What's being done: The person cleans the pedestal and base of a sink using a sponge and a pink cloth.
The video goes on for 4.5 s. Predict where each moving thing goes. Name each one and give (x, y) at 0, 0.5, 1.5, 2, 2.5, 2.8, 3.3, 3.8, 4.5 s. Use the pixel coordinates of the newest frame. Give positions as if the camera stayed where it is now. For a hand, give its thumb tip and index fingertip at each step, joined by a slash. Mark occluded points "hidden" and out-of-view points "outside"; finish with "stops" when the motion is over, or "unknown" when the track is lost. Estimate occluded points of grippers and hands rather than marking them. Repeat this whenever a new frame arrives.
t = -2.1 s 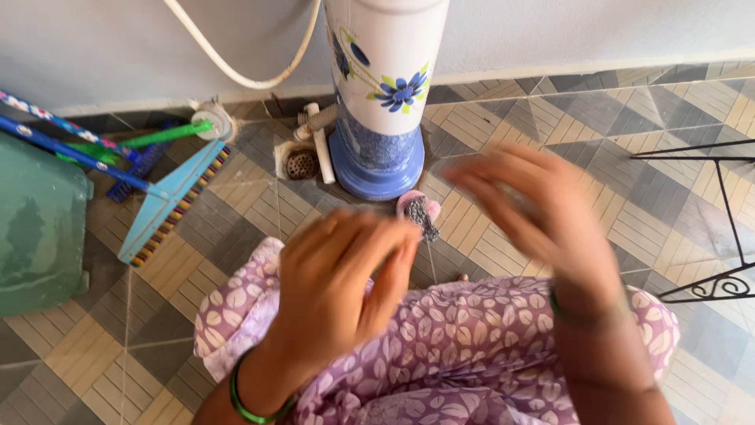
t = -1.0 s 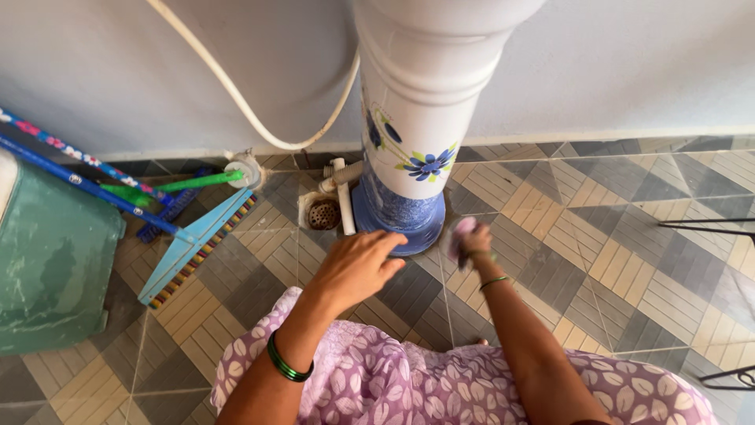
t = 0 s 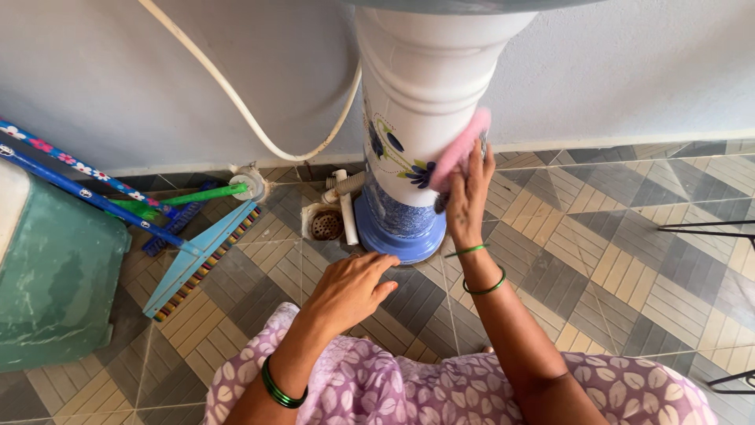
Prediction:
pink sponge with steel wool scrubber: (462, 153) (454, 190) (454, 180) (458, 160) (446, 187) (443, 189) (458, 156) (446, 186) (440, 167)
left hand: (394, 284)/(392, 261) (395, 283)/(393, 262) (398, 288)/(399, 263) (401, 284)/(400, 258) (406, 290)/(406, 263) (395, 294)/(393, 269) (395, 305)/(393, 277) (408, 310)/(407, 276) (401, 314)/(401, 284)
right hand: (462, 177)/(477, 145) (455, 195)/(450, 182) (433, 202)/(458, 176) (443, 188)/(464, 161) (442, 193)/(457, 178) (416, 210)/(422, 190) (434, 191)/(432, 163) (422, 210)/(425, 190) (416, 200)/(430, 168)

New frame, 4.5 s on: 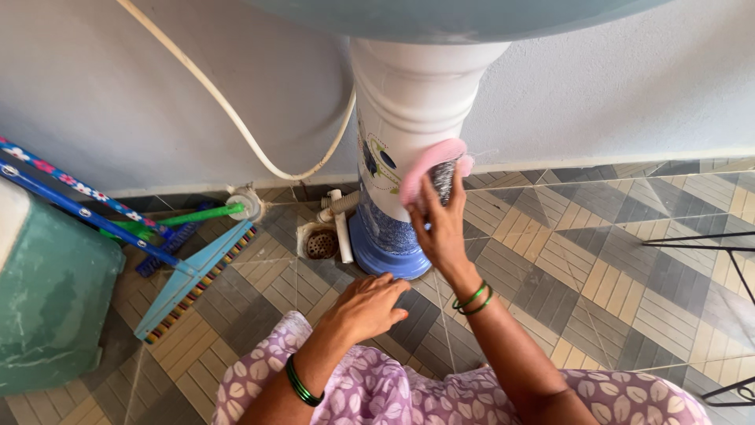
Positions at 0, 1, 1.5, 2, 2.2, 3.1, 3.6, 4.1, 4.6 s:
pink sponge with steel wool scrubber: (435, 174) (431, 222) (464, 173) (359, 284) (397, 268) (427, 268) (425, 252) (456, 165) (458, 166)
left hand: (401, 315)/(400, 287) (391, 302)/(388, 275) (395, 309)/(394, 280) (397, 311)/(396, 285) (394, 310)/(392, 283) (391, 307)/(389, 281) (394, 307)/(392, 283) (392, 313)/(390, 289) (396, 317)/(394, 292)
right hand: (413, 206)/(426, 175) (415, 234)/(431, 217) (455, 189)/(484, 173) (382, 300)/(380, 287) (410, 270)/(410, 265) (421, 262)/(422, 248) (424, 248)/(438, 229) (445, 200)/(465, 170) (455, 195)/(468, 164)

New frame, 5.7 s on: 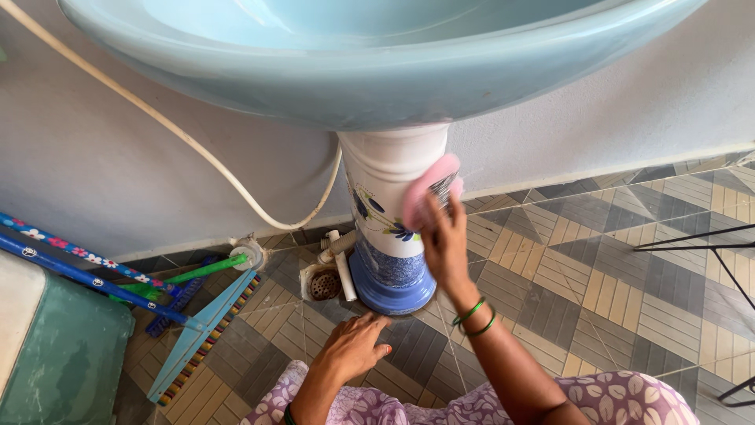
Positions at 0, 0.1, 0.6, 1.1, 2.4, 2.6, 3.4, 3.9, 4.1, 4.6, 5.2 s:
pink sponge with steel wool scrubber: (433, 191) (439, 190) (433, 197) (413, 209) (427, 214) (425, 229) (423, 235) (421, 215) (420, 229) (421, 215) (419, 250)
left hand: (388, 349)/(383, 323) (387, 349)/(382, 324) (387, 351)/(383, 324) (395, 356)/(391, 326) (400, 349)/(396, 318) (394, 350)/(390, 323) (398, 351)/(394, 324) (395, 351)/(392, 322) (395, 352)/(390, 323) (401, 353)/(397, 323) (413, 357)/(409, 326)
right hand: (424, 225)/(428, 195) (435, 214)/(444, 181) (418, 222)/(439, 198) (393, 249)/(403, 216) (399, 240)/(432, 216) (396, 250)/(426, 238) (397, 255)/(425, 240) (397, 238)/(430, 215) (393, 248)/(423, 233) (401, 243)/(430, 218) (403, 269)/(402, 257)

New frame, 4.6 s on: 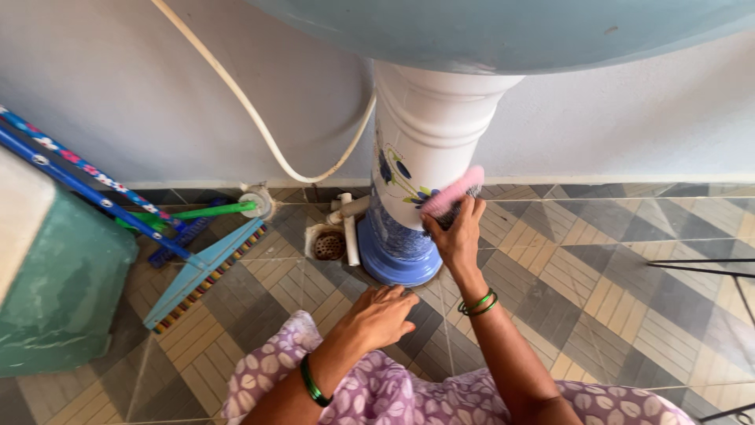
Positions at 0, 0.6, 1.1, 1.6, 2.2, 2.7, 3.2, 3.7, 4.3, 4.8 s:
pink sponge with steel wool scrubber: (452, 197) (441, 233) (431, 222) (440, 197) (427, 215) (476, 185) (467, 189) (465, 189) (456, 201) (454, 215)
left hand: (411, 329)/(411, 300) (422, 335)/(422, 305) (408, 333)/(406, 307) (412, 341)/(411, 313) (423, 338)/(420, 315) (414, 337)/(414, 307) (415, 338)/(412, 315) (415, 339)/(412, 316) (417, 341)/(417, 314) (416, 343)/(414, 320)
right hand: (425, 223)/(460, 202) (422, 249)/(423, 237) (421, 242)/(407, 221) (415, 223)/(414, 202) (410, 238)/(405, 219) (465, 193)/(470, 175) (455, 198)/(463, 178) (448, 201)/(464, 178) (437, 213)/(462, 195) (439, 220)/(459, 205)

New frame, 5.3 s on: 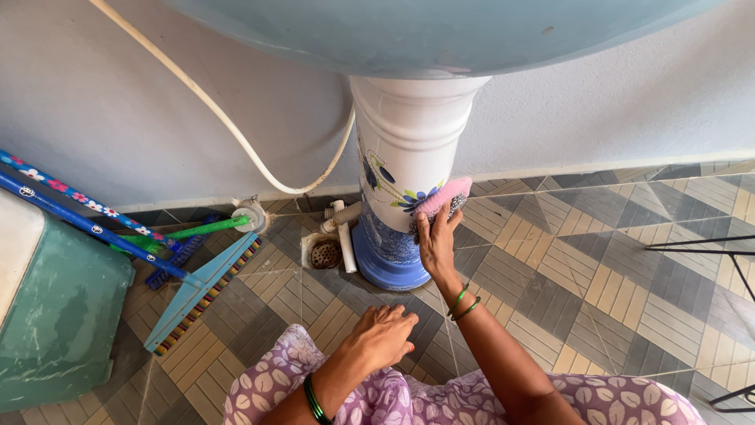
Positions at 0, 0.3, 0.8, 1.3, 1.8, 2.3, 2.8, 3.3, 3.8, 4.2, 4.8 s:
pink sponge with steel wool scrubber: (442, 203) (434, 231) (444, 199) (439, 209) (436, 226) (447, 192) (445, 223) (442, 181) (447, 160) (441, 186) (444, 205)
left hand: (410, 348)/(407, 325) (413, 345)/(412, 318) (408, 350)/(408, 325) (413, 349)/(411, 325) (412, 349)/(413, 320) (408, 351)/(408, 324) (423, 355)/(425, 329) (381, 346)/(378, 324) (380, 342)/(377, 320) (386, 335)/(382, 315) (397, 338)/(396, 311)
right hand: (422, 216)/(446, 196) (427, 228)/(440, 220) (433, 209)/(444, 192) (438, 211)/(444, 199) (442, 218)/(436, 218) (434, 207)/(448, 190) (441, 225)/(444, 218) (445, 193)/(447, 178) (455, 175)/(453, 156) (448, 188)/(444, 176) (443, 207)/(446, 198)

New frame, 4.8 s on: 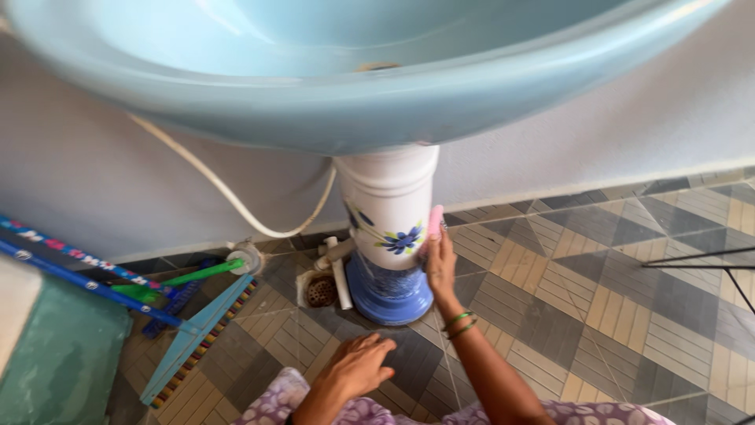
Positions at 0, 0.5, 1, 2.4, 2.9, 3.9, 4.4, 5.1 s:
pink sponge with steel wool scrubber: (435, 229) (408, 226) (363, 218) (353, 239) (349, 200) (344, 181) (352, 194) (358, 244)
left hand: (390, 373)/(389, 343) (392, 323)/(385, 295) (364, 234)/(342, 200) (348, 231)/(341, 227) (339, 207)/(333, 185) (343, 190)/(334, 165) (352, 203)/(340, 179) (356, 238)/(357, 230)
right hand: (434, 232)/(438, 221) (385, 258)/(385, 235) (385, 279)/(365, 260) (500, 349)/(484, 327) (503, 348)/(489, 328) (504, 347)/(497, 331) (498, 345)/(488, 326) (496, 346)/(488, 327)

